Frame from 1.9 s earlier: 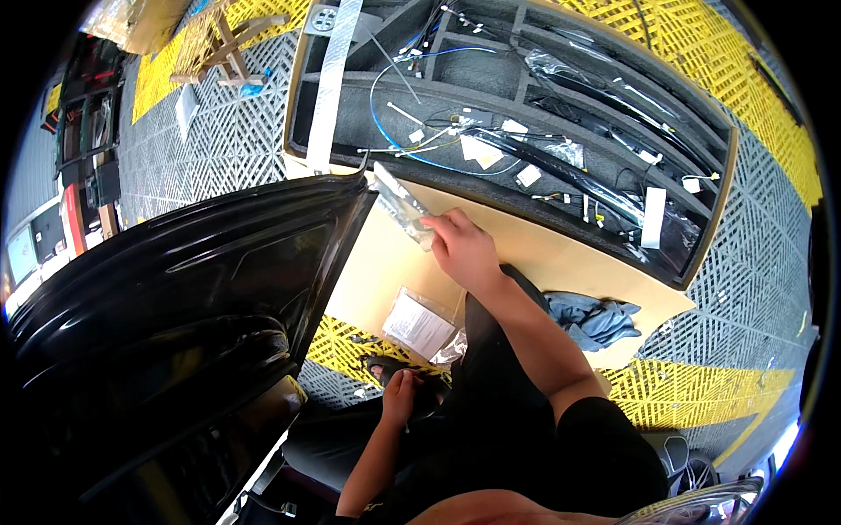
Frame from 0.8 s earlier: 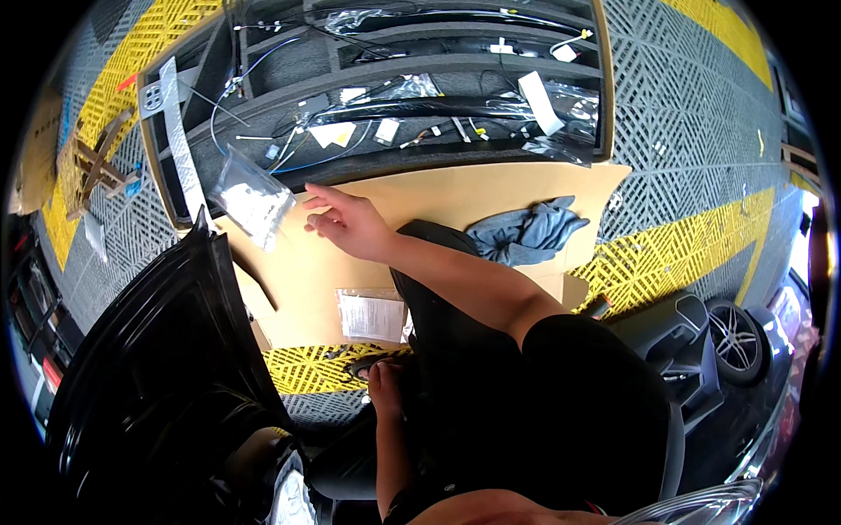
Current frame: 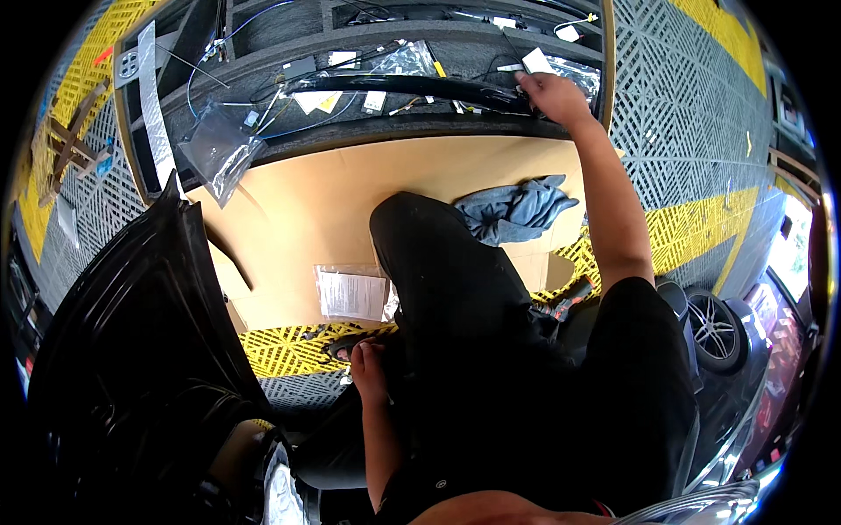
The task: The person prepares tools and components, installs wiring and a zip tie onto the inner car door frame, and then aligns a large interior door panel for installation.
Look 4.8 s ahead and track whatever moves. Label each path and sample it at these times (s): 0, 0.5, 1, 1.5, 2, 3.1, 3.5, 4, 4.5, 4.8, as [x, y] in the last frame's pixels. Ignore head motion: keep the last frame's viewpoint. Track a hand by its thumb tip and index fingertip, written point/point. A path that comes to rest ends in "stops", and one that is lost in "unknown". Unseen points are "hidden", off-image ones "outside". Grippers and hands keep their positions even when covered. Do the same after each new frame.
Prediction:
short wire with white connectors: hidden hidden [409, 425] [448, 488] [451, 487] [413, 489] [406, 492] [397, 480] [392, 490] [384, 500]
small white adhesive tape strip: hidden hidden [418, 350] [431, 496] [421, 494] [388, 487] [399, 503] hidden hidden hidden
left hand: [363, 344]/[373, 340] [362, 341]/[373, 340] [382, 388]/[388, 382] [431, 488]/[426, 480] [411, 489]/[420, 482] [374, 485]/[385, 476] [366, 491]/[377, 484] [357, 474]/[366, 467] [338, 494]/[341, 467] [346, 502]/[335, 486]
right hand: [520, 79]/[527, 79] [520, 70]/[518, 68] [438, 333]/[438, 353] [444, 498]/[438, 516] [424, 498]/[416, 509] [395, 489]/[388, 500] [400, 499]/[396, 508] [399, 461]/[394, 457] [465, 53]/[473, 47] [446, 78]/[454, 69]

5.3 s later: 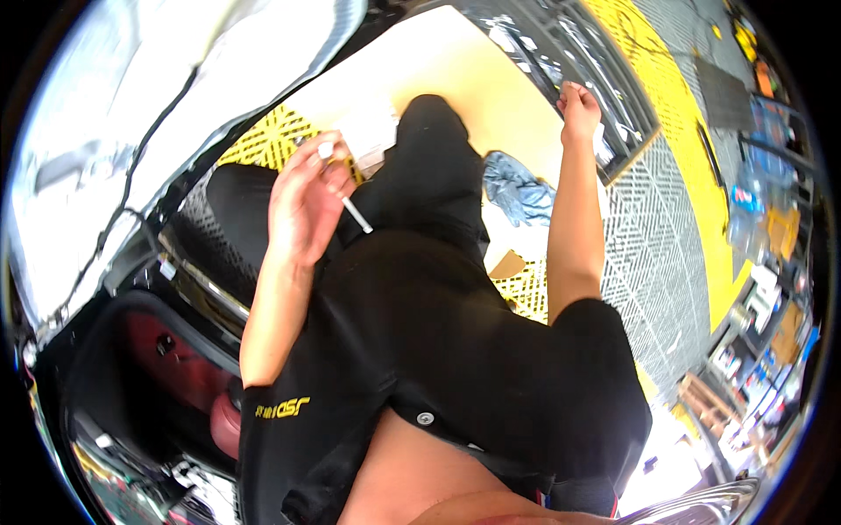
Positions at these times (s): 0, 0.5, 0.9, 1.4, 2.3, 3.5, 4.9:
short wire with white connectors: [346, 199] [294, 188] [269, 186] [280, 214] [287, 207] [251, 177] [268, 150]
left hand: [316, 156]/[338, 131] [273, 169]/[282, 135] [254, 180]/[260, 151] [244, 177]/[257, 148] [251, 171]/[257, 147] [244, 183]/[247, 158] [258, 211]/[241, 192]
right hand: [565, 85]/[565, 86] [297, 153]/[291, 148] [268, 170]/[265, 165] [268, 169]/[264, 163] [269, 164]/[269, 148] [263, 184]/[260, 156] [274, 200]/[260, 174]

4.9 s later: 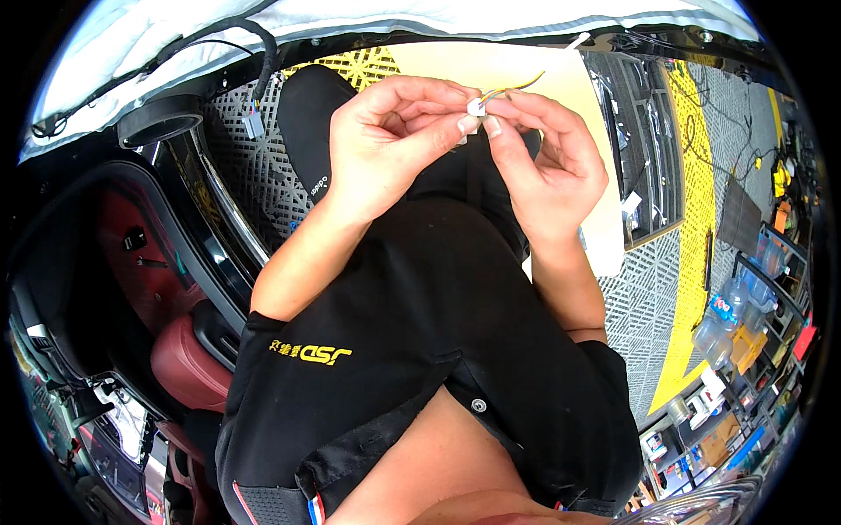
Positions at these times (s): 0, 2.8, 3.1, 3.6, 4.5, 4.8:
short wire with white connectors: [531, 81] [441, 214] [438, 213] [446, 213] stops
left hand: [462, 123]/[456, 94] [460, 133]/[439, 114] [462, 134]/[441, 114] [465, 132]/[452, 114] stops

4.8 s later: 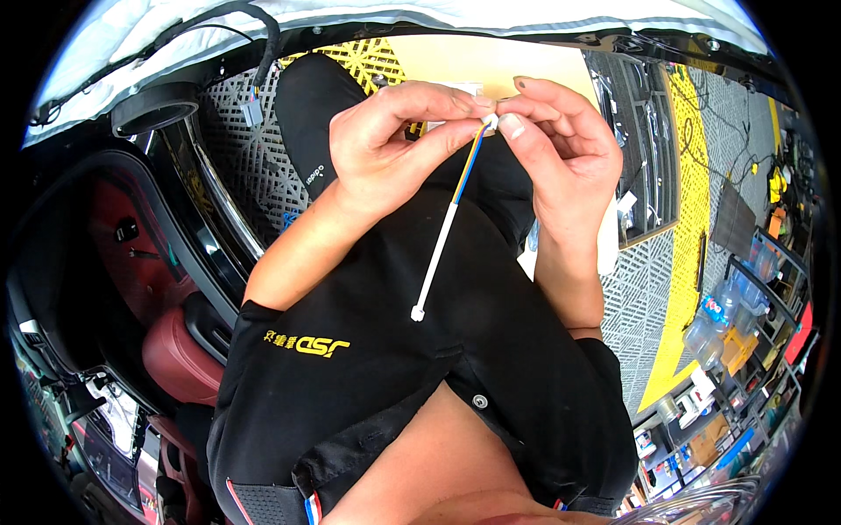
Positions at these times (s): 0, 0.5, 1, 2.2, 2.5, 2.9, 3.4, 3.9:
short wire with white connectors: [452, 207] [456, 209] [455, 209] [455, 213] [458, 211] [483, 198] [451, 259] [267, 254]
left hand: [473, 129]/[459, 108] [477, 131]/[462, 109] [476, 132]/[464, 112] [473, 136]/[459, 119] [470, 136]/[456, 118] [465, 139]/[468, 129] [446, 183]/[414, 189] [375, 181]/[308, 149]
right hand: [505, 124]/[519, 79] [506, 127]/[520, 82] [508, 126]/[521, 84] [504, 130]/[515, 83] [503, 131]/[515, 90] [499, 131]/[528, 80] [533, 147]/[535, 114] [725, 318]/[719, 339]

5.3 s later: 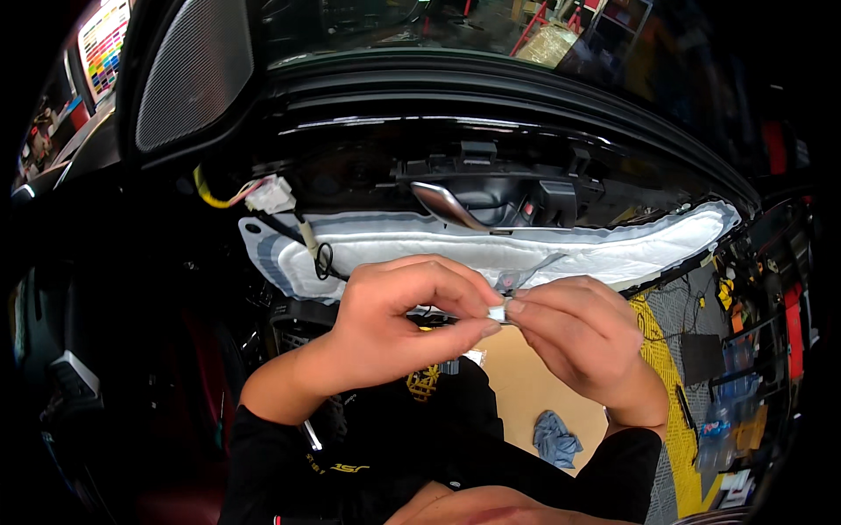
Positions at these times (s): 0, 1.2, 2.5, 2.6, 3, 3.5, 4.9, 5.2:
short wire with white connectors: [494, 315] hidden [588, 140] [587, 147] [587, 169] [595, 173] [618, 211] [618, 211]
left hand: [480, 334]/[474, 314] [457, 184]/[497, 148] [478, 177]/[501, 160] [481, 178]/[500, 161] [481, 177]/[498, 159] [497, 169]/[525, 156] [409, 338]/[424, 336] [408, 378]/[398, 359]
right hand: [517, 328]/[515, 305] [557, 184]/[541, 159] [620, 152]/[611, 133] [618, 162]/[607, 145] [632, 186]/[624, 163] [619, 199]/[606, 170] [618, 310]/[629, 299] [499, 402]/[513, 381]

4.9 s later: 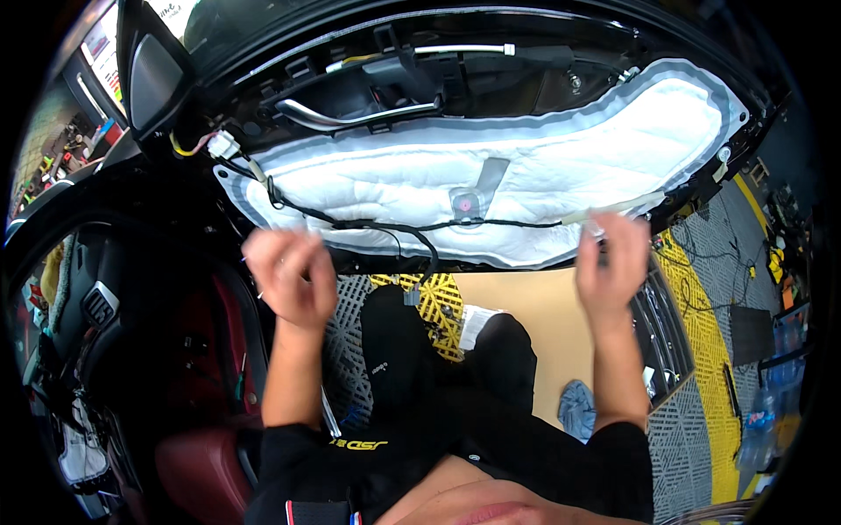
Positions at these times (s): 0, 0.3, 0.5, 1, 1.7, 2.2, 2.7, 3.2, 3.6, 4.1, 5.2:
left hand: [319, 246]/[315, 234] [398, 329]/[387, 309] [393, 336]/[379, 312] [388, 330]/[379, 314] [436, 287]/[435, 283] [445, 272]/[440, 283] [443, 355]/[424, 345] [510, 319]/[496, 320] [556, 352]/[549, 353] [699, 455]/[682, 464] outside
right hand: [588, 228]/[595, 209] [507, 365]/[522, 342] [495, 374]/[512, 352] [496, 366]/[512, 345] [502, 399]/[520, 375] [522, 463]/[541, 441] outside outside [715, 494]/[706, 498] [731, 503]/[729, 510] unknown

